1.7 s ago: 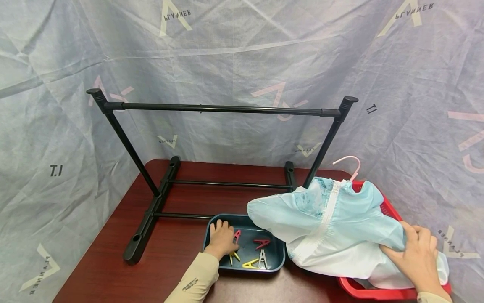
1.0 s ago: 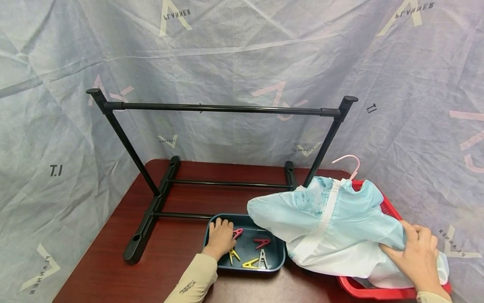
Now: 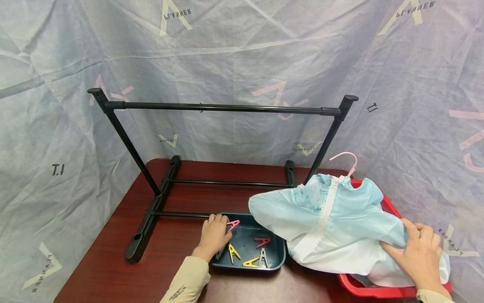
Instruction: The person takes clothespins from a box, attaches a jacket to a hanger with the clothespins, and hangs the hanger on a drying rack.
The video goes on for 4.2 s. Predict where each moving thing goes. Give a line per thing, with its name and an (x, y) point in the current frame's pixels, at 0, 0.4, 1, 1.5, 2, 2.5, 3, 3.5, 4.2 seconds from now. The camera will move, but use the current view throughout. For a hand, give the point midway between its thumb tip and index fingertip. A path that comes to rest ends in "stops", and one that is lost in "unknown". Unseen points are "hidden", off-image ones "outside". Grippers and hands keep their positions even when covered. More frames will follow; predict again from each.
pinkish-red clothespin: (233, 225) (232, 221) (230, 213) (234, 209) (240, 208) (247, 208) (255, 208) (262, 209) (278, 208)
left hand: (230, 228) (230, 225) (228, 218) (233, 214) (238, 213) (245, 213) (252, 212) (259, 213) (274, 211)

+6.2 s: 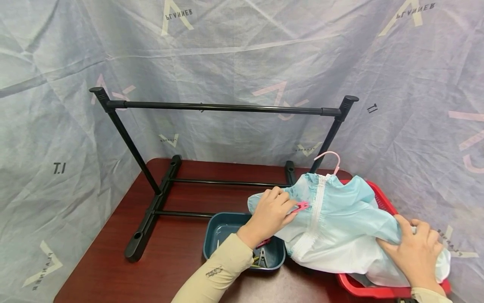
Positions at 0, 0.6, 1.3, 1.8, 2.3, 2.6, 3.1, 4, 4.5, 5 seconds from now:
pinkish-red clothespin: (302, 206) (311, 205) (320, 206) (329, 206) (335, 206) (339, 207) (346, 209) (346, 202) stops
left hand: (299, 208) (306, 206) (316, 206) (323, 205) (329, 205) (334, 207) (341, 208) (340, 201) stops

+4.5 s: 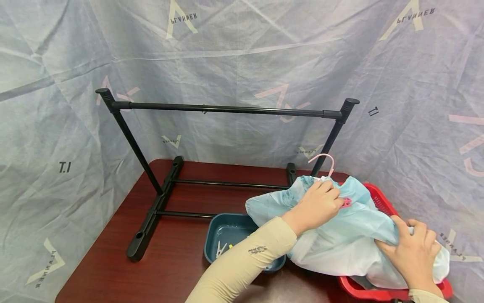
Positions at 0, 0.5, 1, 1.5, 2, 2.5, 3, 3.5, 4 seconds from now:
left hand: (338, 202) (340, 202) (341, 200) (345, 202) (346, 204) (349, 208) stops

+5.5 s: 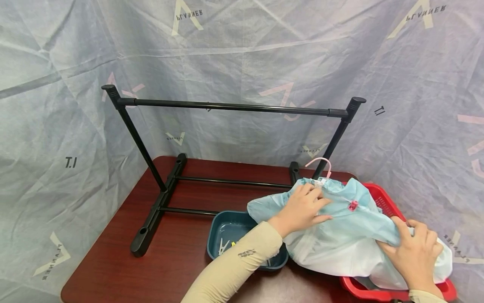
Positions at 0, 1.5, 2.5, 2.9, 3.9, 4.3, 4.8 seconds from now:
light blue and white jacket on a pink hanger: (337, 229) (341, 227) (344, 225) (344, 225) (347, 223) (351, 221) (353, 220)
pinkish-red clothespin: (353, 205) (360, 205) (365, 203) (365, 204) (368, 202) (374, 200) (378, 199)
left hand: (333, 210) (308, 213) (293, 219) (289, 220) (277, 225) (274, 225) (273, 227)
right hand: (389, 229) (393, 231) (395, 231) (396, 231) (399, 231) (405, 230) (407, 232)

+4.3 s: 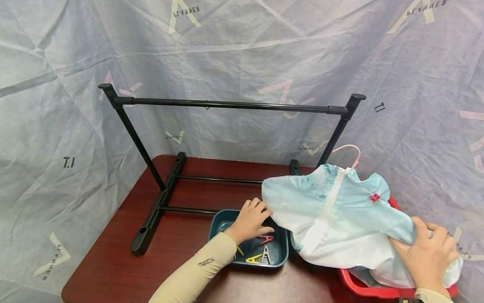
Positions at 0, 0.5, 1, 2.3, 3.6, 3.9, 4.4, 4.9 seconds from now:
left hand: (274, 223) (274, 225) (274, 229) (266, 236) (264, 238) stops

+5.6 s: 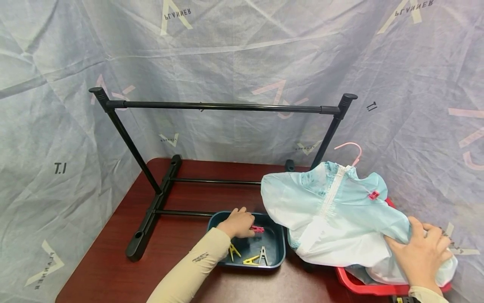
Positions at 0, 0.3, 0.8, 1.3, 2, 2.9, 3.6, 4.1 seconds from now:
pinkish-red clothespin: (257, 229) (257, 225) (254, 221) (255, 216) (257, 209) (260, 197) (263, 192) (265, 190)
left hand: (252, 233) (251, 229) (248, 226) (250, 220) (253, 210) (255, 199) (258, 194) (259, 192)

